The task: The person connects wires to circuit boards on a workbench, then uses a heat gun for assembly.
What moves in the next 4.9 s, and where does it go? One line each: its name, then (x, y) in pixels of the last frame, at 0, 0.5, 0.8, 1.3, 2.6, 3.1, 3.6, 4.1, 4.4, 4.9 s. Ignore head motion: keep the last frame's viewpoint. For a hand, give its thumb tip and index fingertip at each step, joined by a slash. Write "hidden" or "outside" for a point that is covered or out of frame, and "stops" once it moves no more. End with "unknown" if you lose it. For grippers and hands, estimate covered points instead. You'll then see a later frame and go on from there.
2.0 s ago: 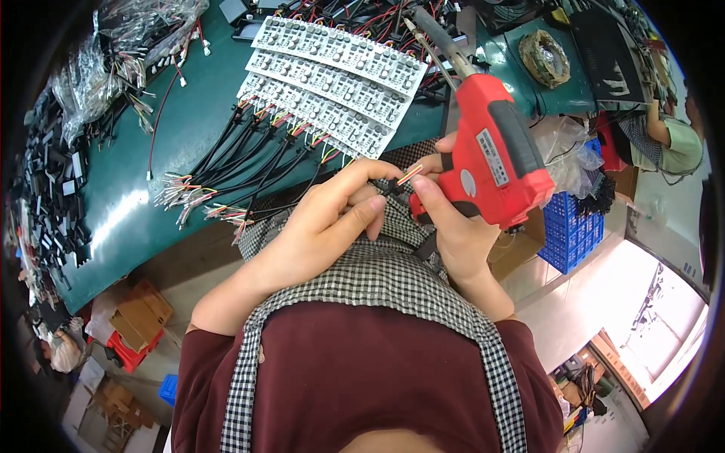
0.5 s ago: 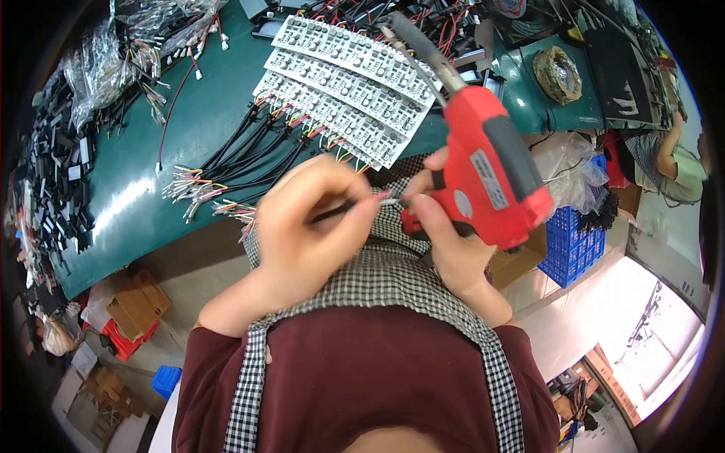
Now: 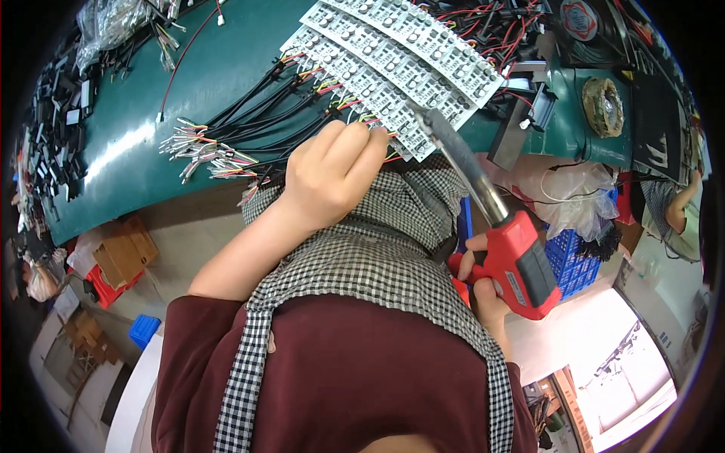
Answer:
red soldering gun: (515, 255) (497, 251) (496, 248) (500, 248) (505, 264) (495, 255) stops
right hand: (478, 282)/(477, 234) (460, 274)/(455, 253) (455, 275)/(464, 241) (463, 274)/(466, 243) (467, 290)/(466, 244) (455, 278)/(459, 253) (458, 286)/(463, 243) (457, 280)/(455, 251) (460, 283)/(458, 257) (459, 283)/(461, 251)

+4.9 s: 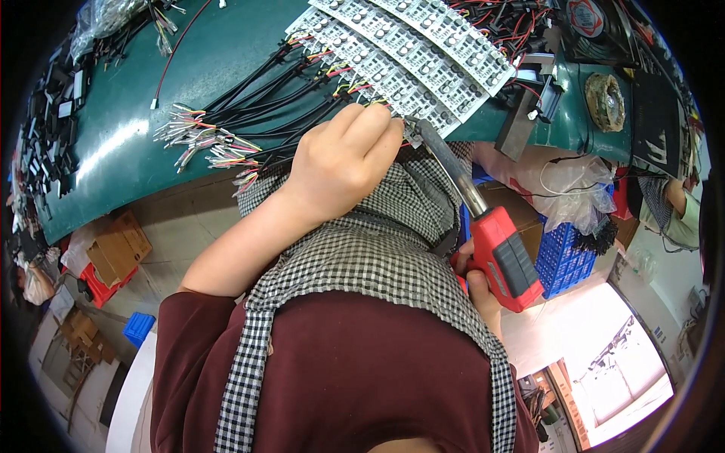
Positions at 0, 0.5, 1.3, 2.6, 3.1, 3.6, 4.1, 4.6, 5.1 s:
red soldering gun: (498, 249) (503, 256) (511, 263) (505, 254) (524, 257) (526, 252) (526, 250) (553, 221) (546, 184)
black cable with colored leads: (280, 166) (281, 168) (283, 169) (284, 167) (292, 168) (319, 162) (319, 162) hidden hidden
black cable with colored leads: hidden hidden hidden hidden hidden hidden outside (430, 204) (432, 192)
left hand: (383, 141)/(391, 122) (386, 138)/(391, 127) (385, 139)/(388, 130) (383, 142)/(404, 124) (392, 153)/(403, 131) (301, 60)/(301, 43) outside (411, 206)/(443, 180) (430, 204)/(441, 187)
right hand: (465, 273)/(465, 242) (461, 281)/(478, 236) (470, 282)/(467, 251) (468, 274)/(465, 238) (496, 283)/(489, 235) (499, 278)/(493, 234) (497, 275)/(499, 230) (466, 229)/(503, 192) (467, 200)/(497, 159)

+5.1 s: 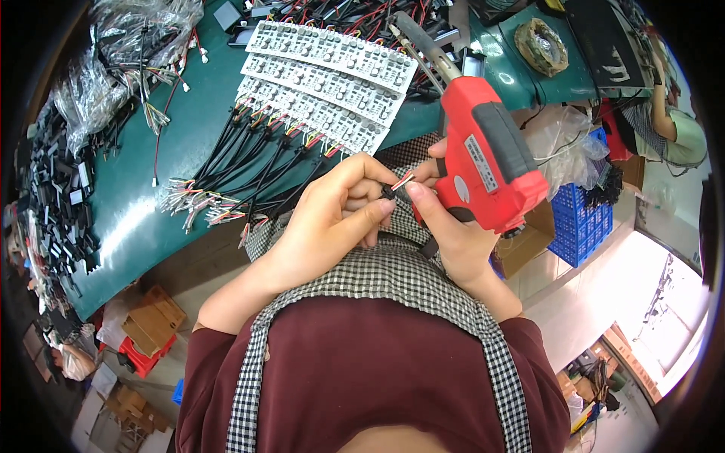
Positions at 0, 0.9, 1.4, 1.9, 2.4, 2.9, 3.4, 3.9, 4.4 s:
red soldering gun: (485, 147) (461, 142) (506, 207) (491, 233) (487, 227) (486, 225) (494, 222) (500, 231) (495, 235)
black cable with colored leads: (383, 194) (345, 212) (260, 211) (269, 211) stops
left hand: (387, 205)/(393, 187) (375, 204)/(372, 196) (336, 171)/(343, 158) (342, 172)/(346, 157) (342, 172)/(346, 156) (344, 171)/(348, 156) (347, 172)/(349, 156) (345, 179)/(353, 154) (343, 173)/(352, 155)
right hand: (413, 190)/(430, 144) (397, 192)/(409, 146) (472, 244)/(458, 196) (460, 265)/(454, 238) (455, 261)/(454, 236) (455, 260)/(454, 242) (466, 260)/(455, 219) (473, 266)/(466, 220) (464, 267)/(458, 239)

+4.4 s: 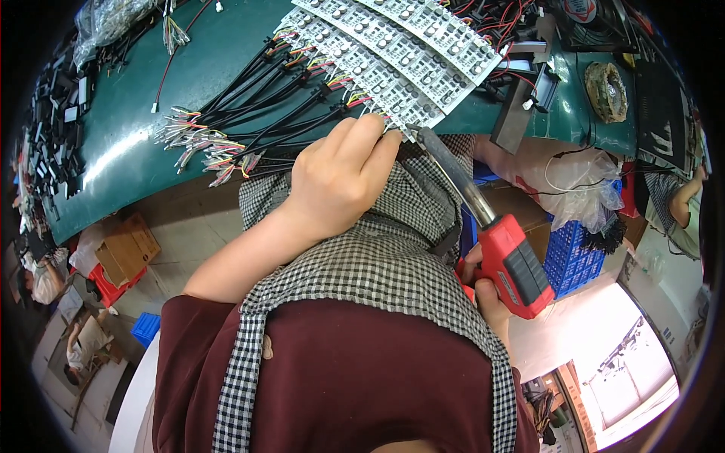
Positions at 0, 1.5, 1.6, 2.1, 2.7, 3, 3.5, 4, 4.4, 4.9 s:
red soldering gun: (510, 257) (499, 261) (499, 262) (510, 267) (507, 264) (502, 259) (505, 261) (504, 263) (525, 269) (541, 268)
black cable with colored leads: (281, 170) (285, 172) (284, 172) (285, 173) (290, 174) (289, 173) (288, 173) (289, 173) (292, 172) (323, 174)
left hand: (375, 147)/(393, 131) (382, 154)/(398, 135) (383, 156)/(398, 133) (383, 150)/(397, 133) (398, 143)/(390, 142) (396, 139)/(386, 142) (398, 140)/(385, 143) (399, 139)/(386, 144) (395, 138)/(392, 140) (312, 184)/(311, 164)
right hand: (472, 282)/(470, 248) (451, 283)/(474, 238) (450, 284)/(473, 240) (470, 287)/(471, 253) (472, 286)/(477, 243) (459, 284)/(470, 236) (465, 283)/(475, 233) (460, 282)/(474, 239) (498, 293)/(487, 243) (514, 293)/(515, 241)

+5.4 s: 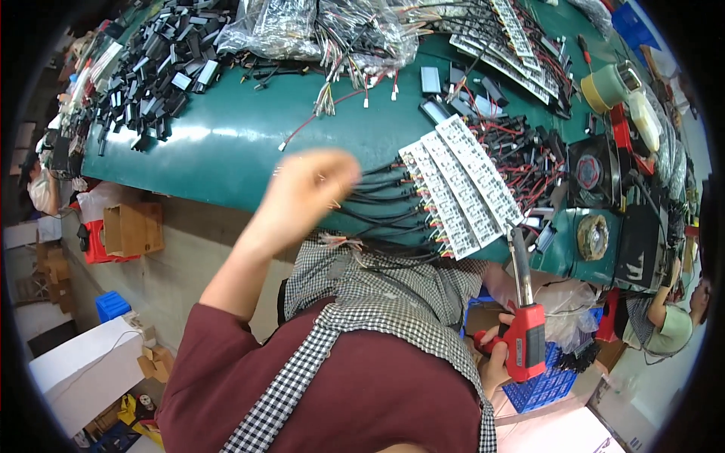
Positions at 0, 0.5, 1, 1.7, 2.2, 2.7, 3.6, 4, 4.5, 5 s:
red soldering gun: (524, 335) (531, 306) (554, 249) (536, 234) (542, 235) (556, 242) (542, 248) (515, 256) (511, 264) (507, 263)
black cable with colored leads: hidden (371, 39) (466, 232) (455, 238) (454, 231) (398, 228) (318, 139) (344, 156) stops
left hand: (352, 179)/(351, 172) (372, 42)/(363, 35) (466, 236)/(478, 231) (470, 246)/(467, 237) (471, 235)/(469, 232) (420, 212)/(434, 202) (381, 148)/(396, 132) (409, 170)/(414, 156) stops
right hand: (501, 343)/(509, 315) (503, 308)/(517, 286) (488, 257)/(523, 230) (487, 245)/(509, 223) (485, 242)/(515, 218) (506, 253)/(523, 223) (508, 269)/(515, 232) (478, 273)/(480, 255) (464, 280)/(471, 272) (469, 273)/(477, 263)

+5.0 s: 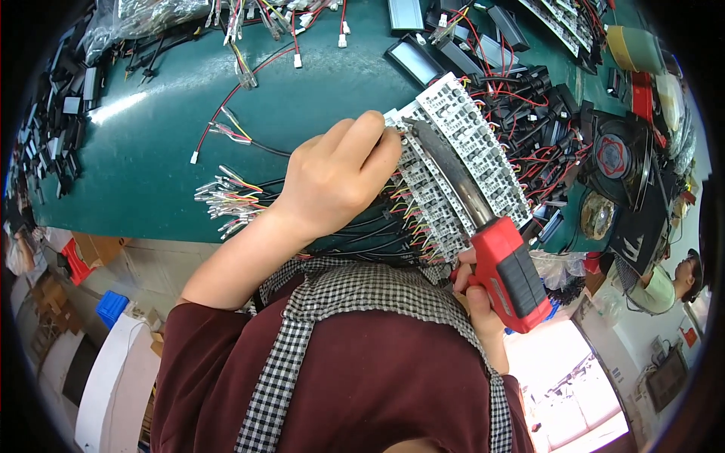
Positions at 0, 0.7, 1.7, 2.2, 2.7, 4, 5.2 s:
red soldering gun: (505, 266) (502, 263) (498, 266) (501, 271) (502, 275) (493, 270) (501, 286)
right hand: (459, 284)/(469, 253) (458, 283)/(466, 248) (448, 280)/(467, 249) (446, 285)/(472, 248) (443, 287)/(474, 243) (441, 285)/(468, 248) (450, 296)/(485, 251)

